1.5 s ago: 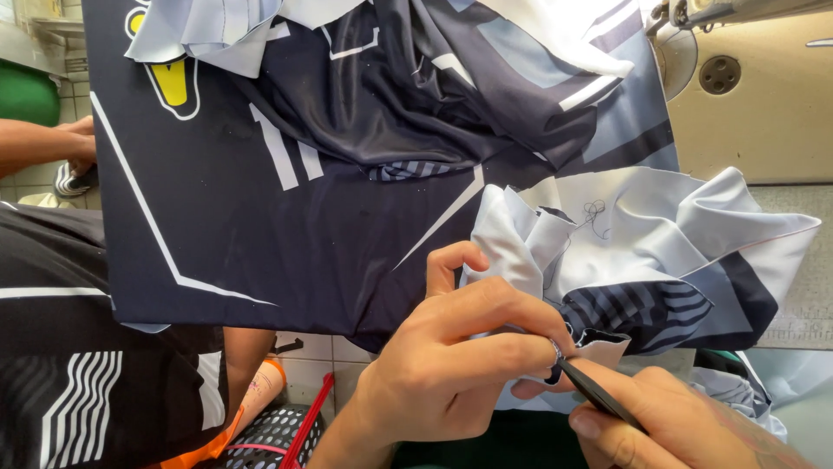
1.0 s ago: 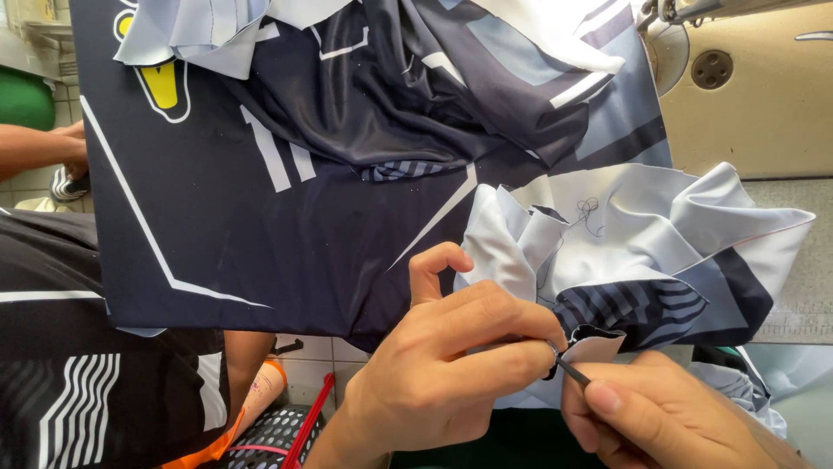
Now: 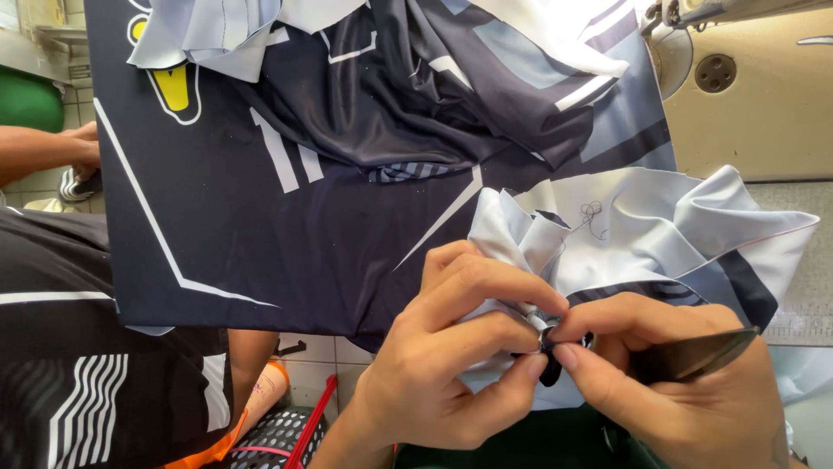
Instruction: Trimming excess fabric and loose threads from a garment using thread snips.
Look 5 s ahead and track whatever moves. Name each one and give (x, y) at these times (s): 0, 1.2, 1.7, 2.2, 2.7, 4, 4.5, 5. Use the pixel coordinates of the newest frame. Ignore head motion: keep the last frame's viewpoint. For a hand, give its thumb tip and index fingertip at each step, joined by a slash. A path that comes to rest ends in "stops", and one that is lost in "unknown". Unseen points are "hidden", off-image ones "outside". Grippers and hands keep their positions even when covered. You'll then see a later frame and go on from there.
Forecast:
black scissors: (670, 361) hidden (603, 412) (611, 413) (603, 399) (682, 368) (754, 316) (690, 363)
navy and pale blue jersey, partly inside out: (627, 267) (635, 273) (638, 275) (637, 277) (641, 276) (631, 270) (613, 282) (569, 317)
left hand: (539, 347)/(529, 360) (522, 349)/(521, 384) (535, 351)/(530, 390) (529, 343)/(544, 394) (569, 363)/(553, 376) (538, 354)/(535, 363) (469, 358)/(457, 362) (401, 179)/(423, 186)
right hand: (563, 352)/(556, 346) (603, 451)/(606, 426) (580, 424)/(550, 452) (583, 423)/(570, 453) (602, 395)/(587, 452) (570, 362)/(569, 353) (634, 296)/(640, 289) (574, 353)/(565, 272)

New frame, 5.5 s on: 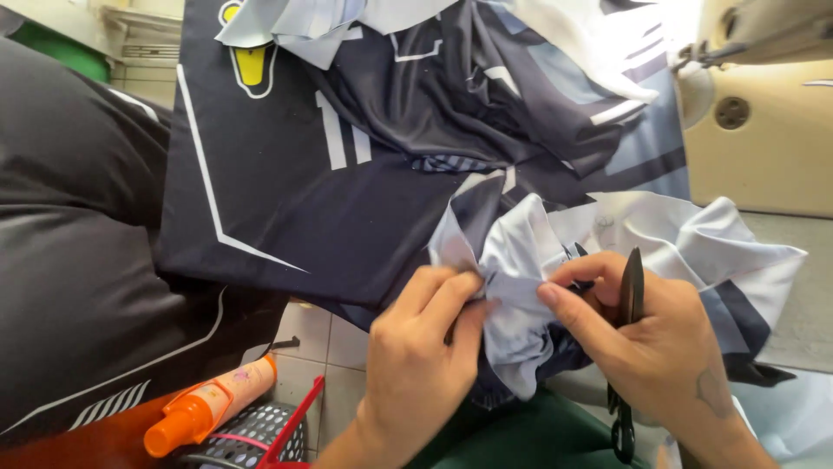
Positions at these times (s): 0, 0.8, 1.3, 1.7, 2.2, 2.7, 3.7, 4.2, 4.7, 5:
black scissors: (630, 310) (682, 281) (694, 294) (711, 297) (685, 319) (697, 321) (644, 420) (627, 409) (631, 407) (634, 406)
navy and pale blue jersey, partly inside out: (573, 267) (587, 304) (585, 299) (592, 301) (595, 291) (591, 296) (646, 288) (638, 288) stops
left hand: (487, 291)/(485, 282) (562, 278)/(559, 245) (554, 299)/(553, 300) (542, 296)/(545, 308) (540, 298)/(530, 320) (546, 309)/(537, 310) (566, 306)/(580, 329) (568, 315)/(593, 340) (582, 306)/(581, 345) (599, 315)/(587, 350)
right hand: (551, 298)/(554, 299) (604, 273)/(578, 228) (605, 299)/(604, 296) (618, 298)/(611, 298) (583, 308)/(587, 309) (595, 319)/(591, 310) (597, 424)/(565, 421) (589, 419)/(591, 440) (588, 414)/(563, 423) (598, 414)/(593, 440)

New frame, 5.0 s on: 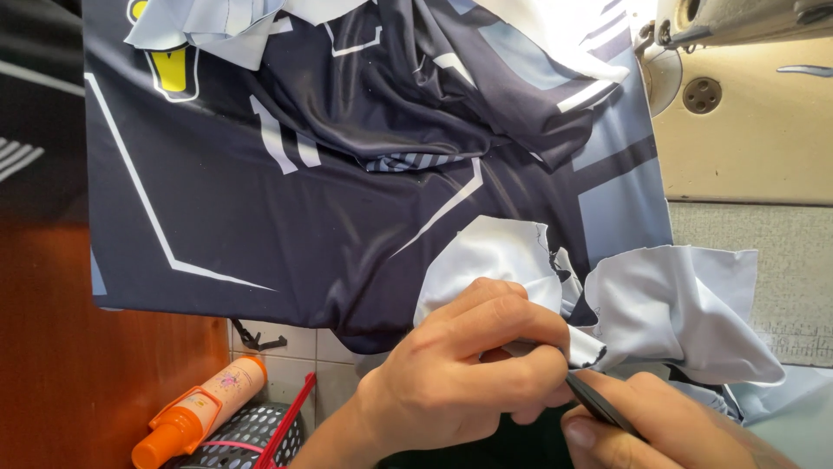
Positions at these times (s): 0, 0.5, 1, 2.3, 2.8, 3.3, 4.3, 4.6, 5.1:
black scissors: (607, 413) (581, 397) (573, 387) (697, 339) (687, 341) (659, 329) (616, 386) (617, 388) (614, 397)
navy and pale blue jersey, partly inside out: (596, 315) (593, 312) (591, 314) (538, 299) (545, 296) (534, 323) (478, 264) (479, 263) (484, 266)
left hand: (554, 349)/(543, 389) (542, 341)/(545, 381) (545, 351)/(542, 375) (539, 310)/(529, 310) (547, 320)/(537, 321) (554, 315)/(555, 331) (520, 314)/(581, 330) (530, 312)/(586, 338) (580, 319)/(582, 358)
right hand: (569, 425)/(566, 450) (587, 395)/outside (588, 395)/outside (593, 309)/(580, 242) (576, 321)/(580, 329) (578, 337)/(570, 316) (598, 394)/(541, 353) (599, 391)/(535, 357) (629, 386)/(553, 427)

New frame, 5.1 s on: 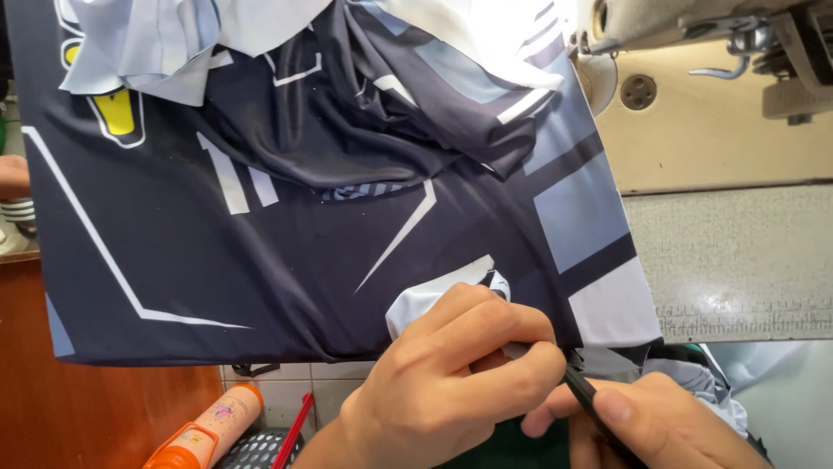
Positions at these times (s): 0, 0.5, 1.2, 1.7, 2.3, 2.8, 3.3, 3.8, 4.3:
black scissors: (588, 401) (572, 378) (668, 372) (684, 382) (689, 391) (623, 363) (598, 440) (602, 434) (598, 429)
navy and pale blue jersey, partly inside out: (436, 294) (446, 291) (517, 320) (522, 326) (529, 332) (521, 290) (512, 286) (506, 286) (530, 289)
left hand: (532, 341)/(539, 378) (534, 336)/(546, 366) (551, 356)/(540, 348) (550, 351)/(542, 357) (559, 380)/(536, 381) (549, 383)/(546, 395) (551, 363)/(557, 391) (546, 363)/(559, 393) (542, 365)/(558, 393)
right hand: (599, 390)/(534, 436) (586, 391)/(612, 468) (557, 361)/(554, 348) (580, 357)/(573, 349) (584, 365)/(586, 371) (604, 375)/(562, 378) (577, 456)/(536, 400) (585, 449)/(541, 401) (619, 427)/outside

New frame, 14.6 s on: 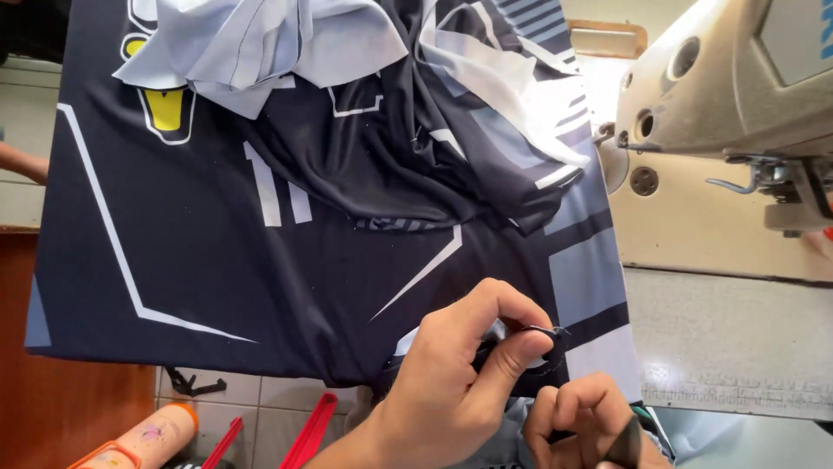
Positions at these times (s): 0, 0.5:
black scissors: (625, 446) (579, 414)
right hand: (589, 466)/(564, 429) (551, 428)/(509, 382)

